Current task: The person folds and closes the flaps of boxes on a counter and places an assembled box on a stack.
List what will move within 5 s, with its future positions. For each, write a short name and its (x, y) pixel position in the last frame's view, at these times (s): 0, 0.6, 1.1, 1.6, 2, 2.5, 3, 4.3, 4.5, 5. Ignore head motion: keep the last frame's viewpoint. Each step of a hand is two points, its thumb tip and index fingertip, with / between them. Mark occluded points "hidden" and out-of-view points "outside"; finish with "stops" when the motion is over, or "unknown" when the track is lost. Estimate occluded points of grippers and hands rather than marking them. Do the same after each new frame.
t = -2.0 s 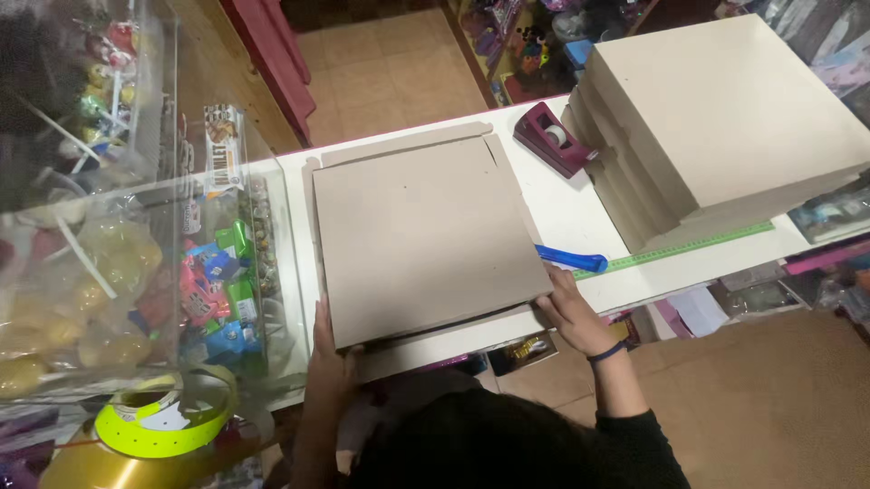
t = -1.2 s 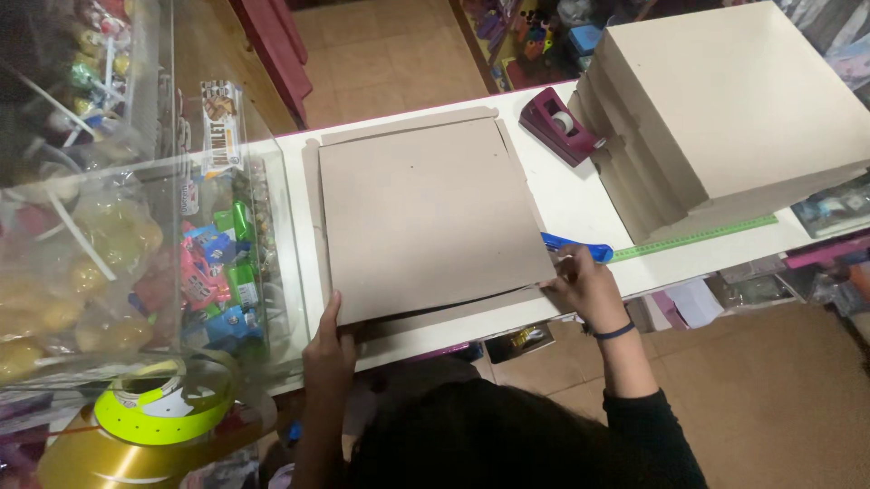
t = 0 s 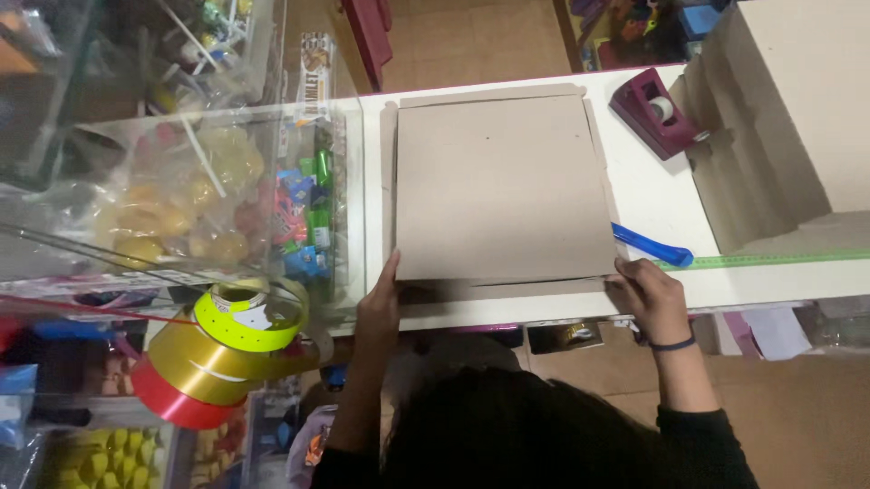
square cardboard pizza box: (500, 190) (503, 186) (508, 181) (511, 175) (512, 175) (515, 174) (520, 177) (540, 156) stops
left hand: (390, 287)/(397, 251) (395, 280)/(394, 252) (395, 263)/(397, 245) (396, 251)/(402, 239) (408, 258)/(394, 230) (433, 256)/(400, 211) (413, 242)/(403, 208) (479, 229)/(438, 186) (481, 229)/(443, 191) (476, 230)/(442, 194)
right hand: (611, 277)/(615, 272) (611, 275)/(615, 272) (610, 272)/(615, 270) (610, 271)/(615, 272) (605, 277)/(616, 260) (452, 270)/(446, 243) (443, 255)/(437, 221) (476, 228)/(455, 206) (473, 222)/(459, 205) (467, 217)/(456, 213)

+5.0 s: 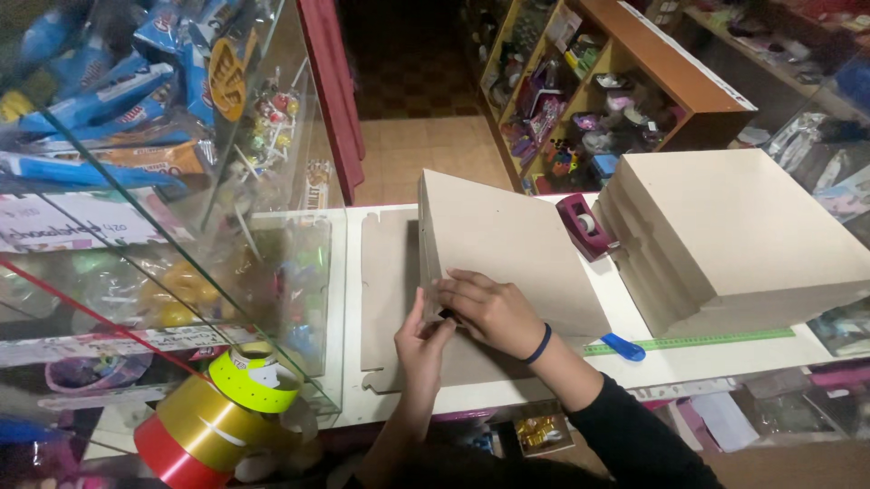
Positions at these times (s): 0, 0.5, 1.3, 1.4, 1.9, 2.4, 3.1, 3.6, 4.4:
left hand: (451, 324)/(420, 292) (447, 325)/(416, 298) (435, 328)/(418, 299) (436, 328)/(419, 299) (443, 327)/(422, 296) (440, 330)/(422, 301) (455, 334)/(427, 303) (443, 335)/(421, 304) (439, 320)/(415, 313)
right hand: (447, 306)/(438, 303) (450, 304)/(443, 304) (451, 315)/(452, 312) (452, 317)/(452, 314) (449, 317)/(457, 321) (449, 321)/(462, 323) (454, 323)/(465, 323) (452, 329)/(458, 329) (439, 356)/(432, 327)

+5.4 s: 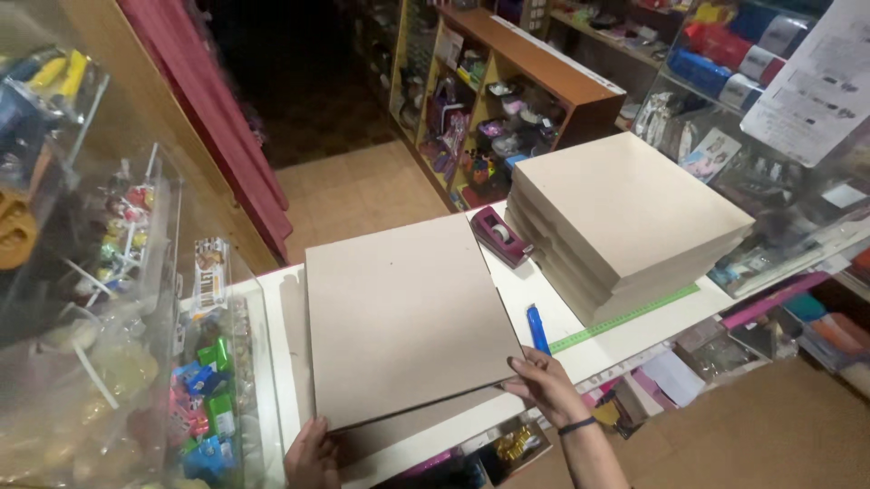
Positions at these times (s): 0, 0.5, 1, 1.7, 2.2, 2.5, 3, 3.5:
square cardboard pizza box: (405, 318) (416, 315) (409, 264) (421, 305) (432, 325) (428, 313) (418, 322) (431, 312)
left hand: (324, 418)/(324, 420) (345, 410)/(329, 399) (352, 361)/(335, 339) (323, 358)/(322, 349) (307, 399)/(289, 379) (324, 393)/(339, 389) (306, 394)/(327, 425) (303, 392)/(316, 390)
right hand: (515, 365)/(522, 349) (525, 367)/(527, 341) (517, 309)/(513, 304) (571, 298)/(528, 282) (518, 346)/(527, 319) (514, 344)/(512, 308) (517, 334)/(520, 305) (524, 334)/(525, 314)

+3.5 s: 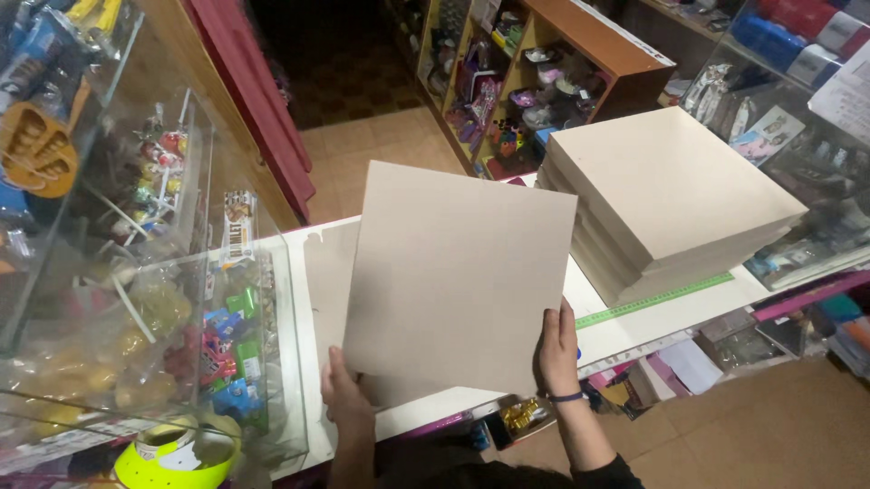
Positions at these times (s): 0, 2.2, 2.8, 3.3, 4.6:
square cardboard pizza box: (459, 281) (632, 454) outside outside outside
left hand: (331, 349)/(342, 348) (496, 390)/(501, 370) (610, 437)/(602, 424) outside/(699, 474) outside
right hand: (552, 311)/(554, 291) outside outside/(642, 451) outside outside

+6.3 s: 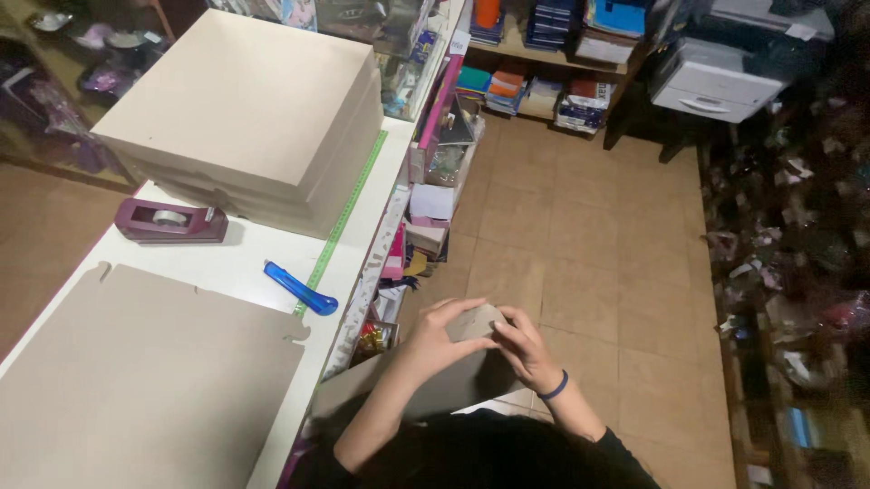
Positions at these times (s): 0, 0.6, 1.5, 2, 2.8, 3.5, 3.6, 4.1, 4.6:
square cardboard pizza box: (442, 376) (444, 381) (524, 258) (493, 252) (493, 232) (467, 210) (462, 208) (428, 217) (465, 234)
left hand: (490, 345)/(484, 299) (478, 340)/(475, 313) (334, 278)/(338, 261) (416, 328)/(413, 289) (414, 317)/(430, 295) (430, 289)/(408, 259) (426, 289)/(403, 254) (376, 281)/(362, 264) (347, 286)/(364, 281)
right hand: (498, 345)/(489, 321) (488, 345)/(477, 320) (607, 273)/(597, 264) (572, 253)/(548, 258) (589, 249)/(576, 254) (558, 283)/(542, 251) (560, 286)/(558, 241) (528, 288)/(544, 233) (543, 283)/(565, 225)

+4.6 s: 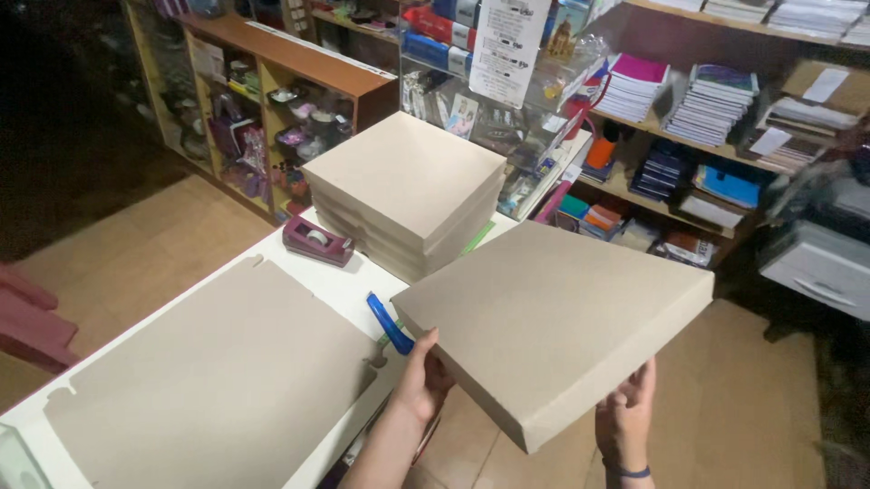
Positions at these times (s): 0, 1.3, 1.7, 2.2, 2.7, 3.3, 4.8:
square cardboard pizza box: (551, 319) (462, 239) (399, 220) (407, 176) (413, 164) stops
left hand: (435, 333)/(447, 335) (409, 290)/(403, 274) (341, 260)/(335, 258) (356, 214)/(301, 205) (384, 224)/(339, 196) (339, 239)/(305, 214) (313, 468)/(296, 438)

